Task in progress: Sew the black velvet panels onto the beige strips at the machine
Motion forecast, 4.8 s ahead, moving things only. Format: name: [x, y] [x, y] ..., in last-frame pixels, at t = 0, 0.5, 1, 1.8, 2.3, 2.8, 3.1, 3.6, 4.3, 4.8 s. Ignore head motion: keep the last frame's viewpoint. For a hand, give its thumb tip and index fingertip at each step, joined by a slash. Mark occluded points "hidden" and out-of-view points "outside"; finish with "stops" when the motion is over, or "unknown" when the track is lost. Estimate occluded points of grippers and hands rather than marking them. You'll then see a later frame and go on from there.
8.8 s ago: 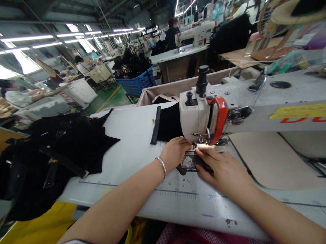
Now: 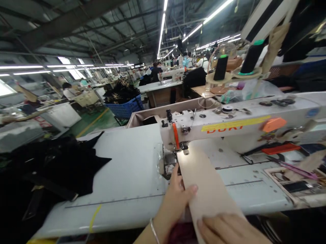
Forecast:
beige strip: [208, 190] [186, 207] [184, 195] [181, 196] [187, 199] stops
black velvet panel: [79, 169] [79, 169] [79, 169] [79, 169] [72, 170] [82, 169] [144, 189] [158, 205] [165, 201] [164, 196]
left hand: [192, 186]/[179, 167] [178, 190]/[179, 181] [177, 174]/[180, 165] [177, 171]/[180, 163] [91, 186]/[90, 174] [94, 186]/[102, 174] [143, 170]/[146, 168] [169, 169]/[168, 165] [172, 158]/[172, 159] [174, 168]/[177, 164]
right hand: [221, 235]/[202, 222] [206, 209]/[202, 190] [202, 199]/[199, 182] [200, 196]/[197, 179] unknown

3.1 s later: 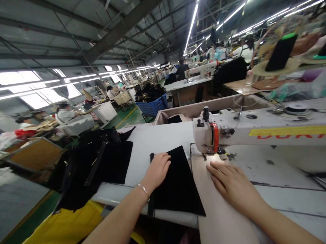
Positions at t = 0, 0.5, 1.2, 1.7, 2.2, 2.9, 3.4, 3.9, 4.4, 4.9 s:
beige strip: [219, 207] [219, 207] [219, 207] [219, 207] [228, 190] [228, 193] [228, 197] [222, 178] [217, 167] [213, 159]
black velvet panel: [176, 184] [191, 204] [196, 202] [198, 197] [197, 189] [196, 198] [194, 190] [191, 171] [190, 156] [187, 145]
left hand: [172, 166]/[174, 164] [199, 170]/[198, 166] [201, 159]/[201, 160] [204, 170]/[208, 167] [217, 238]/[219, 207] outside [210, 195]/[217, 182] [213, 218]/[221, 213] [209, 195]/[214, 194] [205, 174]/[210, 175]
right hand: [215, 179]/[208, 168] [215, 179]/[210, 166] [212, 181]/[207, 165] [214, 180]/[208, 167] [228, 226]/[219, 203] unknown

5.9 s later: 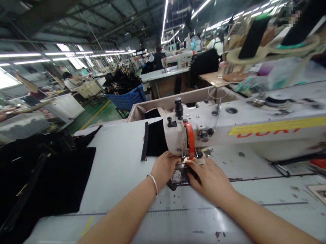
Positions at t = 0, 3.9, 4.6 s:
stack of beige strips: hidden outside [244, 159]
left hand: [176, 161]/[182, 162] outside [235, 154]/[229, 143]

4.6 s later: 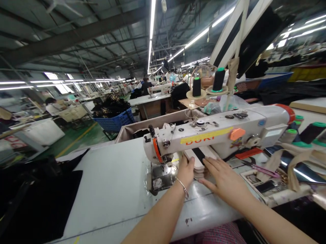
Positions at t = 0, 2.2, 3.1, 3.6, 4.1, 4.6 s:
black velvet panel: [48, 207] [48, 207] [48, 207] [43, 213] [79, 220] [127, 185]
beige strip: hidden [181, 226] [171, 205] [186, 218] stops
left hand: [195, 158]/[193, 152] [163, 200]/[164, 181] [158, 188]/[162, 178] [80, 175]/[77, 172] [95, 163]/[98, 164] [160, 177]/[159, 178]

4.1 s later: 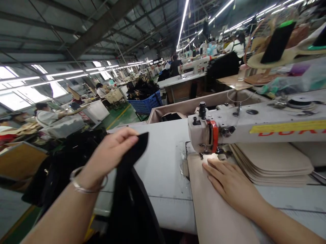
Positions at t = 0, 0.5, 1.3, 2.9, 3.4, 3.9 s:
black velvet panel: [132, 193] [197, 205] [199, 207] [192, 206] [195, 206] [186, 179]
beige strip: [216, 207] [216, 207] [216, 207] hidden [231, 206] [222, 186]
left hand: [139, 139]/[140, 140] [198, 165]/[198, 166] [197, 158]/[197, 160] outside [213, 209]/[218, 188] [215, 232]/[220, 217]

